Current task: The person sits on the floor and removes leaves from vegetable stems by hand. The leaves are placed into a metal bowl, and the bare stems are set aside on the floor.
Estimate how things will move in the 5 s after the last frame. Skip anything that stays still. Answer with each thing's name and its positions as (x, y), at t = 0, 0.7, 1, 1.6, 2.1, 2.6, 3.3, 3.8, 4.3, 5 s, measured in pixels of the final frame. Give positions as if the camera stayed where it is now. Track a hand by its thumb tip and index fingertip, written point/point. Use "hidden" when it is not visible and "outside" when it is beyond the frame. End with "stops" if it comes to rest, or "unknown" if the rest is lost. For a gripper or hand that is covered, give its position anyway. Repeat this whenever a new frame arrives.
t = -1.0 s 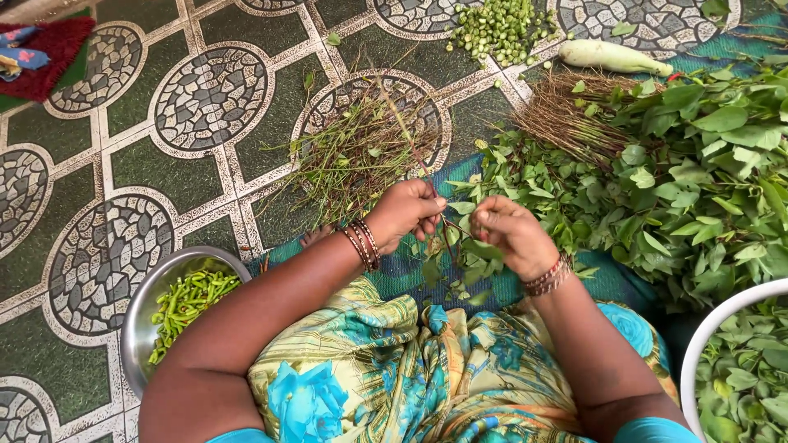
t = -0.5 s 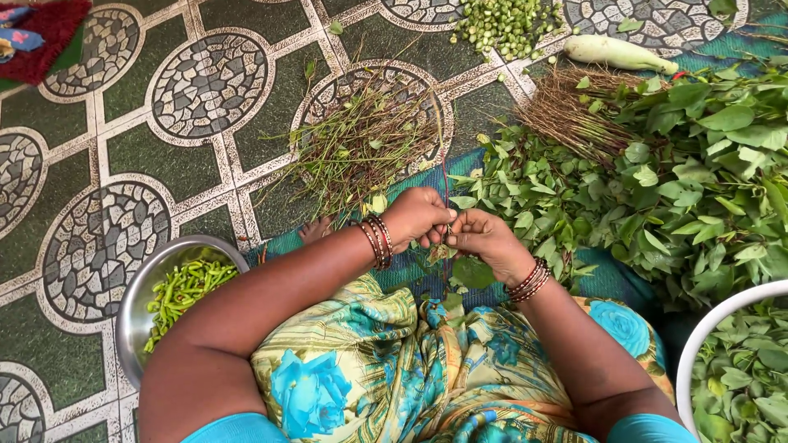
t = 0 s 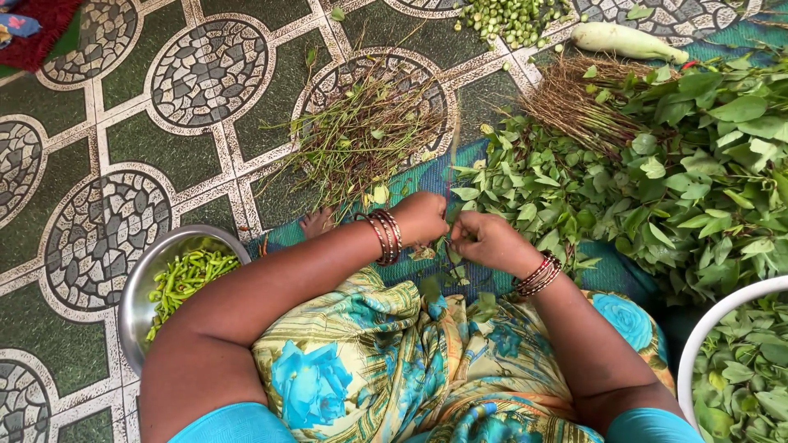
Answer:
reddish leafy vegetable stem: (448, 217) (424, 197) (426, 190) (447, 205) (431, 192) (429, 194) (460, 183) (424, 133) (422, 127) (392, 115)
left hand: (444, 228)/(438, 227) (423, 176)/(410, 177) (429, 183)/(419, 190) (451, 203)/(443, 204) (431, 180)/(428, 186) (426, 176)/(424, 181) (465, 176)/(458, 175) (437, 138)/(437, 143) (425, 128)/(424, 134) (401, 118)/(403, 123)
right hand: (455, 248)/(457, 240) (469, 249)/(470, 247) (486, 219)/(476, 217) (459, 234)/(450, 229) (521, 193)/(512, 190) (468, 237)/(460, 241) (472, 207)/(464, 212) (541, 158)/(541, 164) (468, 231)/(459, 229) (477, 216)/(471, 220)

